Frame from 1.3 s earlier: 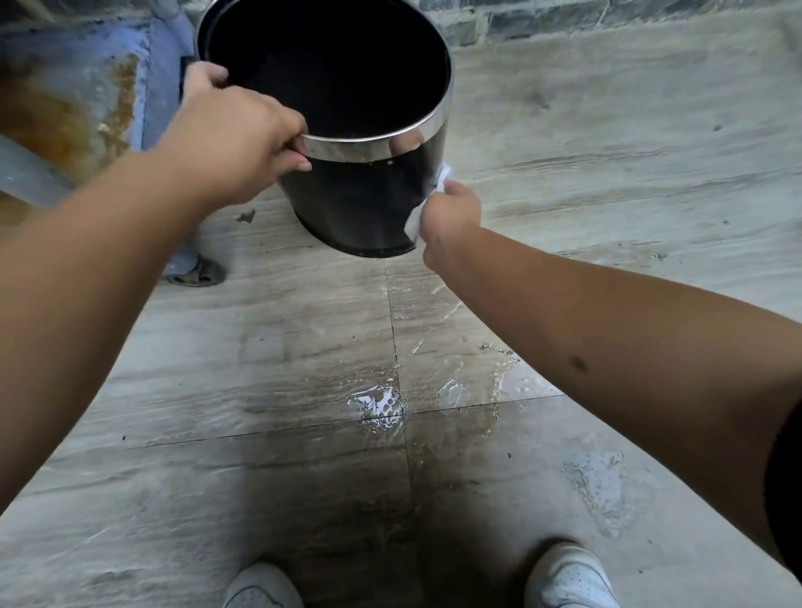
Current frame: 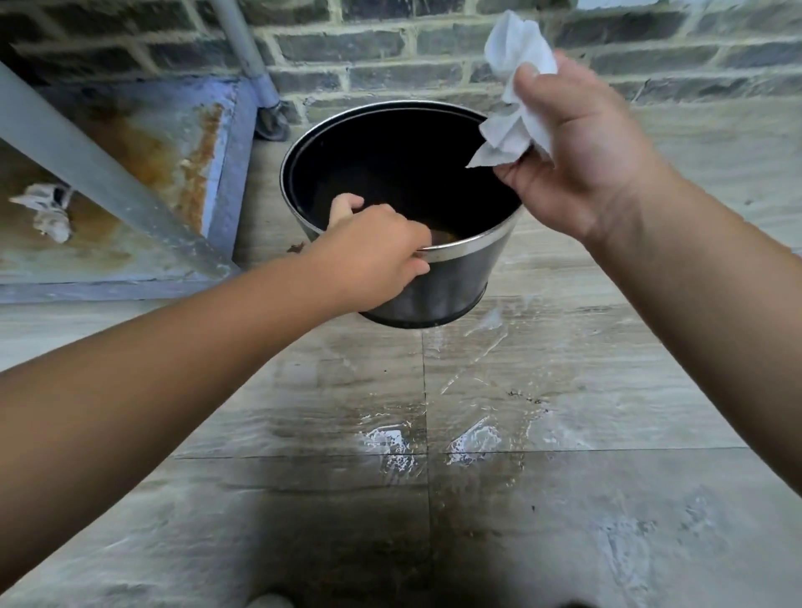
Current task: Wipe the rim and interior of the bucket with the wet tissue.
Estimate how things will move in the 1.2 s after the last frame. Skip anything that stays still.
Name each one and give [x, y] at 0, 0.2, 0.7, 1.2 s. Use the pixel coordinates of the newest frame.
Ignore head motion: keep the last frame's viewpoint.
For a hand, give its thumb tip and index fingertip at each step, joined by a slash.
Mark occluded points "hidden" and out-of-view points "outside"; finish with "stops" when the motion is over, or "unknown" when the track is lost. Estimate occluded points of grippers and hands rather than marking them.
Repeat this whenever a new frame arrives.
white wet tissue: [516, 90] [457, 111] [407, 112] [451, 194]
left hand: [424, 258]/[411, 258] [418, 108]/[411, 87] [392, 158]/[415, 111] [371, 157]/[371, 129]
right hand: [512, 84]/[496, 67] [447, 112]/[438, 86] [391, 133]/[396, 77] [453, 189]/[454, 181]

